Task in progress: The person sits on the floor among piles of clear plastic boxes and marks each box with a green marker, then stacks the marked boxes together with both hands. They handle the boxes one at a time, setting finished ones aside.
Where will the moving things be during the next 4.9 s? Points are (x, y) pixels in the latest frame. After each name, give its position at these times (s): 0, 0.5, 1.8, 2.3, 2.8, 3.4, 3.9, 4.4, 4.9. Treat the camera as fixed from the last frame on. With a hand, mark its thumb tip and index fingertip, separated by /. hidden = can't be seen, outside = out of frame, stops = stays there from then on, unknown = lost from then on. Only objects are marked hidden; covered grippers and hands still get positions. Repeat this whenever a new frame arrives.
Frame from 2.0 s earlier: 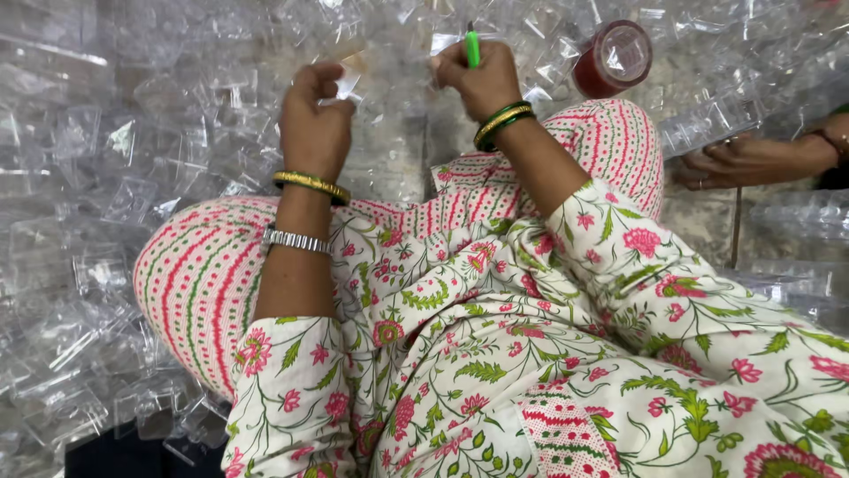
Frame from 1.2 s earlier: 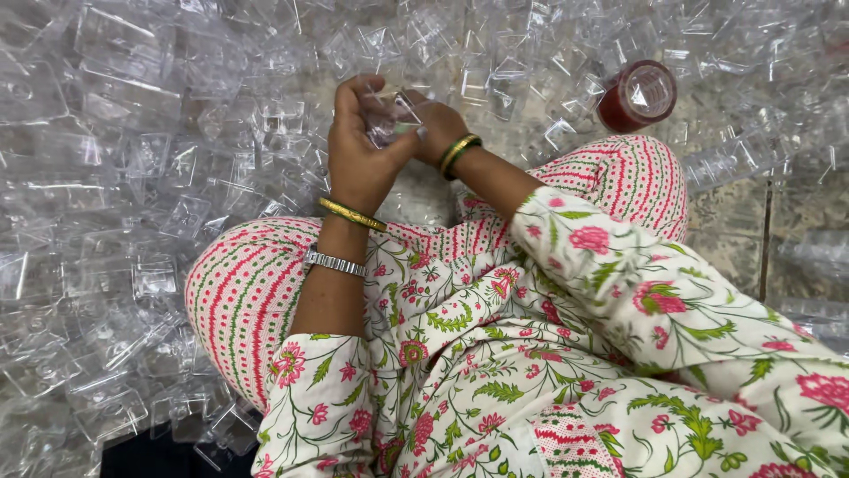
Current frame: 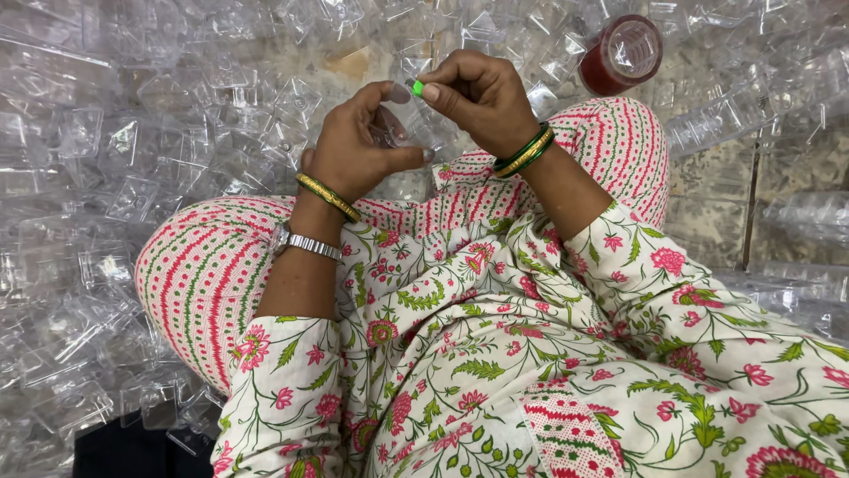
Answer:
green marker-like tool: (418, 89) (448, 69) (441, 123) (454, 89) (417, 115) (438, 79) (462, 74) (485, 40) (508, 35)
tall stack of clear plastic boxes: (409, 126) (402, 129) (361, 120) (368, 126) (334, 116) (359, 125) (383, 109) (371, 103) (385, 108)
left hand: (427, 159)/(406, 101) (397, 152)/(418, 117) (371, 96)/(338, 113) (395, 143)/(352, 122) (361, 117)/(311, 111) (385, 145)/(337, 124) (401, 125)/(381, 81) (399, 136)/(362, 77) (410, 147)/(386, 76)
right hand: (428, 96)/(427, 96) (455, 69)/(452, 62) (441, 149)/(427, 106) (431, 106)/(431, 93) (401, 131)/(392, 95) (409, 103)/(402, 80) (430, 59)/(418, 50) (444, 49)/(441, 37) (476, 44)/(484, 40)

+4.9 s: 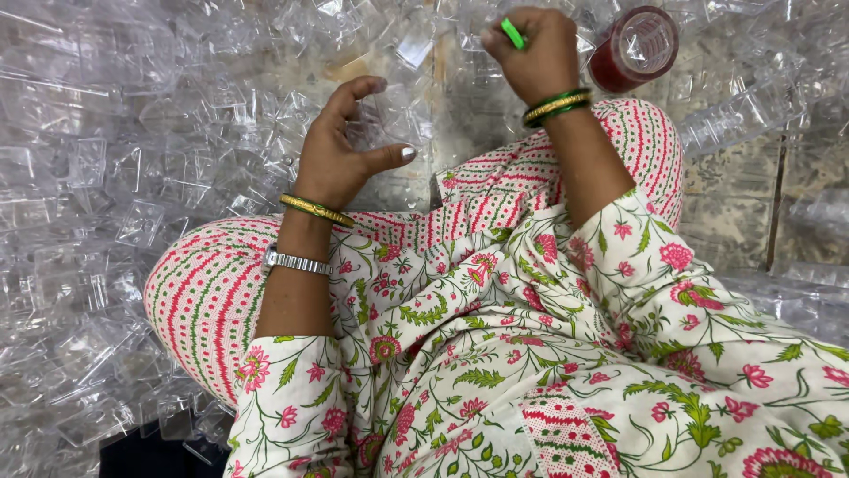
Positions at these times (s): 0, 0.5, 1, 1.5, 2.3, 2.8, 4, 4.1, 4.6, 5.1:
green marker-like tool: (512, 35) (462, 77) (457, 77) (455, 94) (494, 86) (451, 76) (450, 55) (437, 68) (424, 97) (429, 83)
tall stack of clear plastic boxes: (385, 119) (382, 116) (379, 112) (380, 114) (403, 115) (407, 107) (393, 101) (389, 98) (367, 94) (369, 87)
left hand: (411, 158)/(384, 87) (403, 155)/(369, 91) (396, 148)/(354, 94) (395, 149)/(351, 96) (406, 161)/(377, 97) (408, 156)/(384, 84) (383, 115)/(374, 99) (384, 115)/(373, 98) (372, 104)/(347, 95) (388, 109)/(332, 81)
right hand: (478, 46)/(487, 41) (449, 98)/(464, 76) (454, 97)/(458, 66) (439, 114)/(452, 73) (475, 35)/(448, 82) (421, 71)/(422, 42) (460, 46)/(445, 63) (448, 55)/(440, 68) (429, 86)/(425, 100) (433, 64)/(437, 92)

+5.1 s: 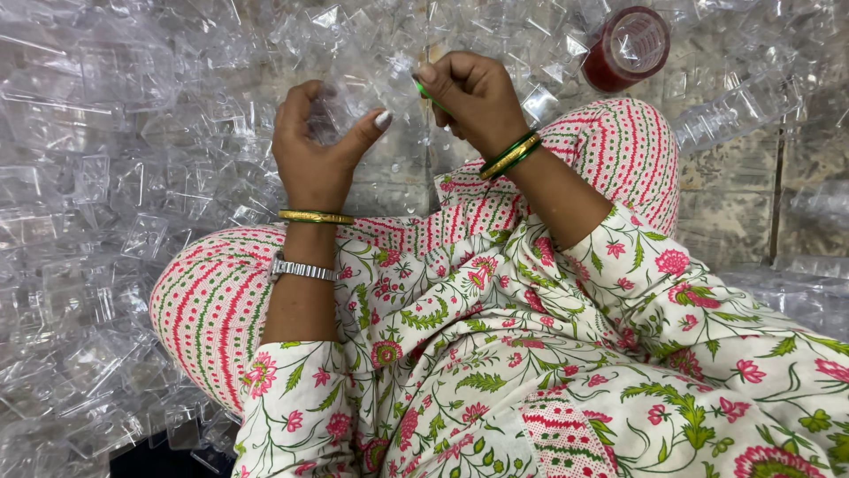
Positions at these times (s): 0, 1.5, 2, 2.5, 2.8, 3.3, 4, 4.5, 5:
green marker-like tool: (423, 90) (423, 95) (466, 58) (494, 53) (525, 106) (512, 137) (463, 120) (473, 138) (501, 147)
tall stack of clear plastic boxes: (365, 96) (340, 106) (351, 113) (411, 123) (416, 129) (391, 120) (394, 120) (391, 104) (396, 110)
left hand: (383, 116)/(328, 92) (318, 84)/(327, 119) (265, 98)/(282, 74) (336, 104)/(377, 114) (375, 129)/(385, 127) (380, 138)/(363, 128) (403, 134)/(354, 120) (412, 126)/(333, 104) (414, 134)/(343, 110)
right hand: (426, 71)/(431, 98) (423, 89)/(392, 55) (436, 60)/(442, 47) (451, 72)/(451, 80) (473, 97)/(456, 83) (497, 102)/(463, 70) (472, 110)/(464, 113) (470, 94)/(459, 140) (471, 116)/(466, 79)

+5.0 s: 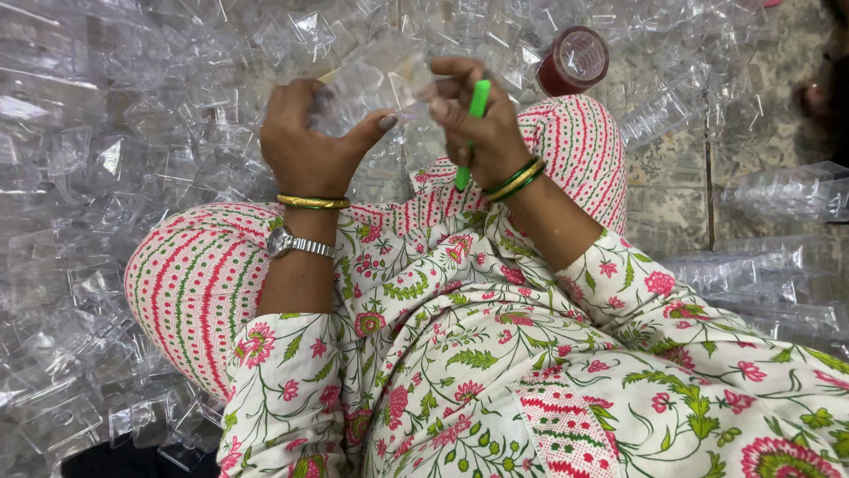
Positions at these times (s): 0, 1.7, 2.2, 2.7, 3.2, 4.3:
green marker-like tool: (472, 126) (690, 180) (671, 197) (656, 200) (511, 66) (433, 75)
tall stack of clear plastic boxes: (378, 86) hidden (680, 173) (684, 143) stops
left hand: (393, 116)/(325, 96) (277, 99)/(314, 85) (281, 100)/(310, 94) (319, 99)/(316, 93) (299, 96)/(282, 84) (356, 134)/(339, 102)
right hand: (445, 94)/(439, 68) (662, 139)/(731, 117) (634, 177)/(694, 175) (628, 186)/(641, 172) (514, 67)/(515, 54) (413, 94)/(413, 83)

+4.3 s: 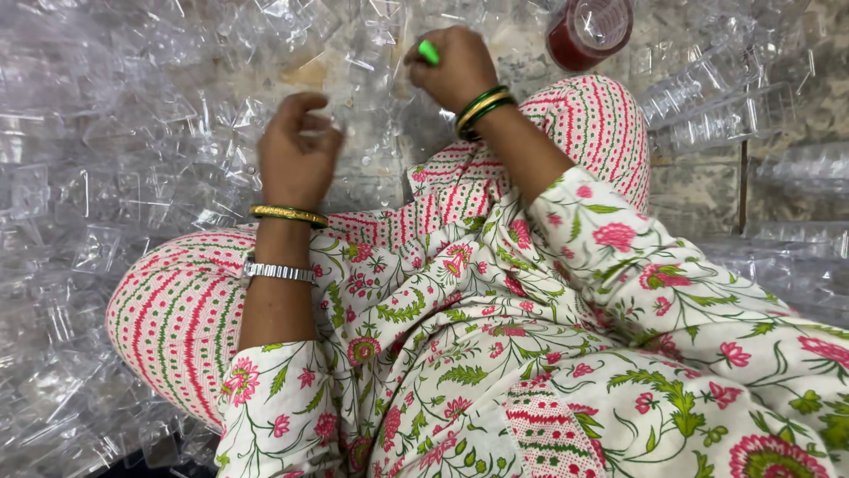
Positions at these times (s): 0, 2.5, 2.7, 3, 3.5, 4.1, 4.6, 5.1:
green marker-like tool: (428, 53) hidden hidden (443, 95) (422, 93) (442, 45) (438, 55) (436, 94)
short stack of clear plastic boxes: hidden hidden hidden hidden (337, 131) (320, 133) (313, 116) (338, 88)
left hand: (344, 131)/(323, 95) (345, 119)/(317, 90) (344, 118)/(315, 91) (350, 122)/(325, 99) (279, 90)/(336, 109) (263, 79)/(325, 113) (270, 82)/(299, 99) (305, 89)/(299, 81)

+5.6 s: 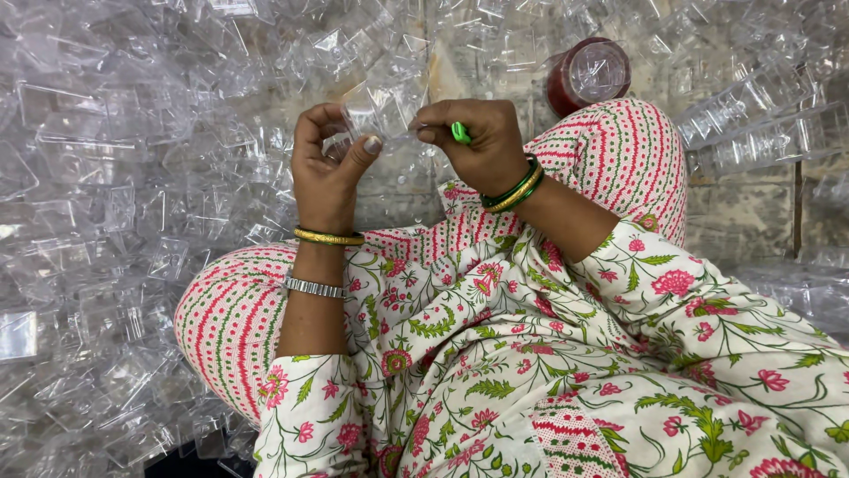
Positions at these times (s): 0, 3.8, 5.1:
green marker-like tool: (460, 133) (432, 68) (464, 104)
short stack of clear plastic boxes: (378, 117) (606, 70) (606, 70)
left hand: (374, 138)/(343, 110) (358, 131)/(330, 112) (295, 107)/(370, 127)
right hand: (422, 133)/(419, 124) (414, 86)/(400, 46) (418, 126)/(407, 105)

